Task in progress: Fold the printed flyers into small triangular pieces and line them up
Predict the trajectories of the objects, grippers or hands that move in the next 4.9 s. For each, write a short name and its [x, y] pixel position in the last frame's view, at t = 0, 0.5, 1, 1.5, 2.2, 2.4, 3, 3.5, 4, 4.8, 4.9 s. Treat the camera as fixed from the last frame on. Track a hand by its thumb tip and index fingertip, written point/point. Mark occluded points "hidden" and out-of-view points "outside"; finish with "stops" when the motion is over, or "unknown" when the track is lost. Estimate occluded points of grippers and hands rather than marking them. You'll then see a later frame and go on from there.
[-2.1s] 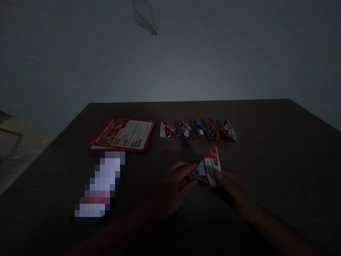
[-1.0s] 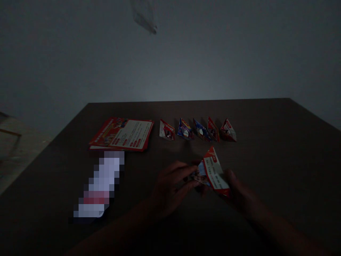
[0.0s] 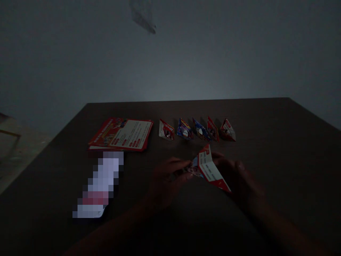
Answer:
folded red and white flyer: [208, 169] [207, 168] [207, 168] [204, 164] [202, 165] [200, 166] [193, 168] [191, 170] [190, 172] stops
left hand: [191, 176]/[193, 163] [189, 172]/[193, 166] [189, 173]/[192, 168] [188, 171]/[189, 172] [187, 171]/[187, 176] [186, 169]/[185, 173] [179, 163]/[182, 168] [195, 175]/[194, 170] [195, 176]/[194, 173] stops
right hand: [236, 159]/[215, 168] [233, 191]/[215, 148] [234, 186]/[215, 150] [226, 170]/[221, 157] [221, 164]/[222, 157] [219, 167]/[222, 159] [208, 173]/[205, 167] [205, 180]/[204, 172] [205, 178]/[200, 179] [205, 180]/[203, 189] [206, 180]/[203, 189]

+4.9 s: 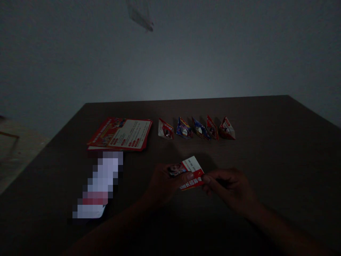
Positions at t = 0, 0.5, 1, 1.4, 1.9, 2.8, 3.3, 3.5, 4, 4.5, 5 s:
folded red and white flyer: [189, 173] [189, 175] [189, 176] [191, 179] [191, 183] [191, 189] [191, 193] [193, 191] [189, 192] stops
left hand: [194, 178]/[193, 175] [193, 174]/[194, 174] [194, 177]/[193, 175] [193, 178]/[191, 179] [190, 172]/[190, 179] [193, 174]/[191, 182] [191, 170]/[183, 185] [191, 169]/[187, 186] [193, 165]/[186, 186] [194, 165]/[184, 185] [188, 157]/[181, 182]
right hand: [204, 180]/[202, 189] [204, 182]/[203, 191] [204, 182]/[204, 191] [204, 185]/[207, 194] [204, 189]/[208, 197] [201, 185]/[203, 192] [204, 185]/[204, 191] [204, 183]/[204, 189] [197, 186]/[197, 193] [200, 186]/[201, 194] [201, 188]/[201, 193]

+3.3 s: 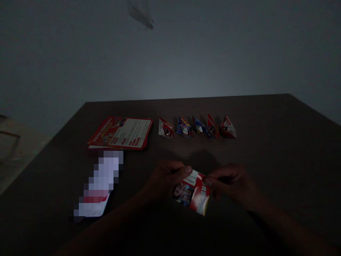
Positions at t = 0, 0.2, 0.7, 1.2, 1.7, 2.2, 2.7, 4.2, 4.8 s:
folded red and white flyer: [192, 191] [194, 189] [190, 190] [192, 193] [191, 191] [191, 185] [200, 189] [193, 187] [190, 188]
left hand: [192, 168]/[184, 183] [192, 168]/[188, 184] [194, 163]/[187, 184] [195, 163]/[185, 183] [189, 155]/[181, 180] [181, 155]/[181, 172] [195, 185]/[203, 179] [193, 169]/[186, 189] [186, 154]/[178, 179]
right hand: [205, 183]/[205, 189] [205, 181]/[205, 187] [198, 184]/[198, 191] [201, 184]/[202, 192] [202, 186]/[202, 191] [203, 179]/[205, 184] [206, 175]/[210, 183] [204, 183]/[202, 189] [201, 186]/[200, 193]

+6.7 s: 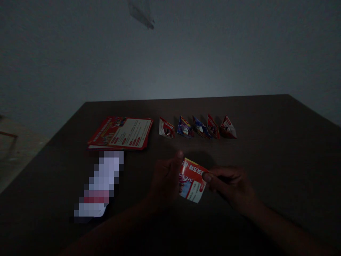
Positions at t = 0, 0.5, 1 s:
folded red and white flyer: [192, 181] [198, 164] [199, 187]
left hand: [185, 152]/[181, 180] [201, 173]/[198, 176] [198, 192]/[196, 192]
right hand: [205, 177]/[203, 184] [212, 166]/[211, 174] [209, 167]/[206, 163]

